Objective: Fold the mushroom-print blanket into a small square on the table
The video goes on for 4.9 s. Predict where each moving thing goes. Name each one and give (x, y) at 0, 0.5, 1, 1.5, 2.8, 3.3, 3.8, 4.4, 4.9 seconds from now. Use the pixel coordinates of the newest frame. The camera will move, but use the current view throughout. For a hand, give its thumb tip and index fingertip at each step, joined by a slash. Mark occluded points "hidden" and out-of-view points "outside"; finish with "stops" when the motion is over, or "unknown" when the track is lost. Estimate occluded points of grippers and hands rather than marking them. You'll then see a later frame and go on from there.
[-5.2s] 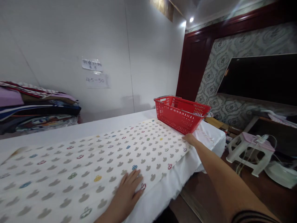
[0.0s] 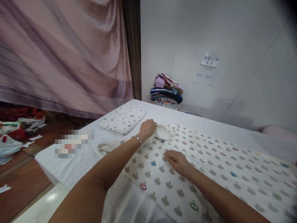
mushroom-print blanket: (202, 166) (193, 153) (187, 146) (187, 150) (185, 169) (185, 167) (185, 164) (179, 158) (173, 157)
left hand: (156, 127)/(156, 128) (150, 112)/(152, 114) (148, 112)/(151, 112) (149, 123)/(153, 123) (162, 135)/(162, 140) (160, 138)/(162, 136) (157, 130)/(157, 135) (145, 143)/(148, 142) (131, 140)/(131, 132)
right hand: (168, 158)/(162, 157) (154, 142)/(149, 135) (151, 132)/(146, 133) (155, 147)/(147, 139) (167, 135)/(162, 129) (165, 134)/(165, 135) (166, 133)/(163, 131) (171, 125)/(166, 127) (168, 109)/(168, 107)

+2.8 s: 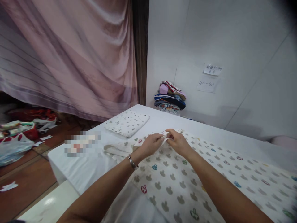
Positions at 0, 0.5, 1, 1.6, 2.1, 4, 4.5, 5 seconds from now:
mushroom-print blanket: (186, 173) (186, 172) (186, 169) (181, 162) (175, 161) (143, 146) (146, 153) (170, 164)
left hand: (164, 139)/(164, 144) (163, 142)/(164, 140) (160, 134)/(160, 138) (148, 146)/(150, 146) (135, 142)/(135, 135) (99, 146)/(99, 149) stops
right hand: (169, 139)/(165, 133) (167, 138)/(167, 139) (168, 137)/(165, 135) (173, 130)/(168, 131) (170, 114)/(171, 112) (146, 112)/(147, 111) (135, 127)/(136, 124) (163, 144)/(164, 137)

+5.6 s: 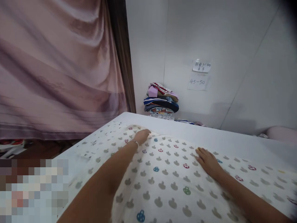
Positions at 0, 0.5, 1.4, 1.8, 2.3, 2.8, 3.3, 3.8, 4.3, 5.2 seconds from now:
mushroom-print blanket: (188, 177) (188, 176) (190, 180) (188, 179) (181, 173) (179, 175) (179, 182) (184, 180) (184, 180) (207, 185)
left hand: (147, 135)/(149, 134) (148, 130)/(150, 130) (150, 128)/(148, 129) (150, 129)/(150, 127) (147, 133)/(147, 132) (141, 130)/(141, 127) (154, 147)/(154, 140) (151, 160)/(152, 150) (190, 173)/(188, 161) (226, 145)/(221, 145)
right hand: (197, 157)/(196, 151) (197, 158)/(196, 150) (205, 146)/(206, 146) (207, 146)/(209, 149) (181, 154)/(180, 146) (162, 154)/(163, 145) (163, 159)/(166, 149) (242, 215)/(237, 193) outside outside

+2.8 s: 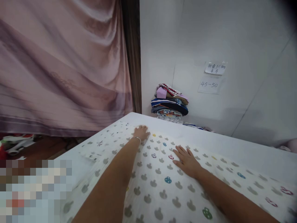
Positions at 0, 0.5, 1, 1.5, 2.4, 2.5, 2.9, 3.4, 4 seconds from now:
mushroom-print blanket: (190, 186) (191, 195) (197, 194) (197, 194) (224, 202) (223, 200) (224, 199) (213, 206) (213, 206)
left hand: (149, 132)/(149, 129) (164, 152)/(163, 144) (162, 168)/(162, 155) (210, 189)/(206, 172) (250, 157)/(243, 156) (250, 158)/(244, 156) (258, 164)/(256, 159) (269, 192)/(256, 175) outside
right hand: (174, 161)/(173, 150) (177, 168)/(178, 156) outside/(274, 222) outside outside outside outside outside/(294, 186) outside

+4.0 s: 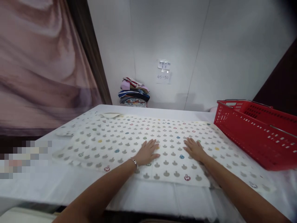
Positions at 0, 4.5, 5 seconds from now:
mushroom-print blanket: (155, 146) (153, 140) (151, 141)
left hand: (158, 157)/(158, 146) (103, 121)/(108, 120) (107, 118)/(108, 117)

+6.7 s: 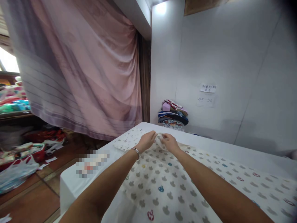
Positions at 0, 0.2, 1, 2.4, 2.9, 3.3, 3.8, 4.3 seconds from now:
mushroom-print blanket: (179, 177) (178, 177) (179, 180) (257, 190) (262, 198) (274, 208) outside outside
left hand: (157, 135)/(155, 138) (157, 135)/(156, 139) (153, 145)/(152, 146) outside outside outside (231, 209)/(215, 195) outside/(216, 197)
right hand: (162, 140)/(161, 137) (162, 138)/(162, 139) (166, 129)/(162, 128) (280, 141)/(270, 132) outside outside outside unknown

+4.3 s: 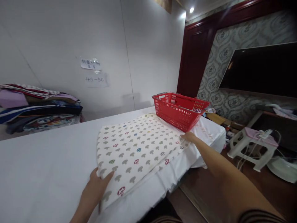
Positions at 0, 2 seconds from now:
mushroom-print blanket: (139, 144) (91, 159)
right hand: (181, 136)/(184, 137) (140, 145)/(140, 145)

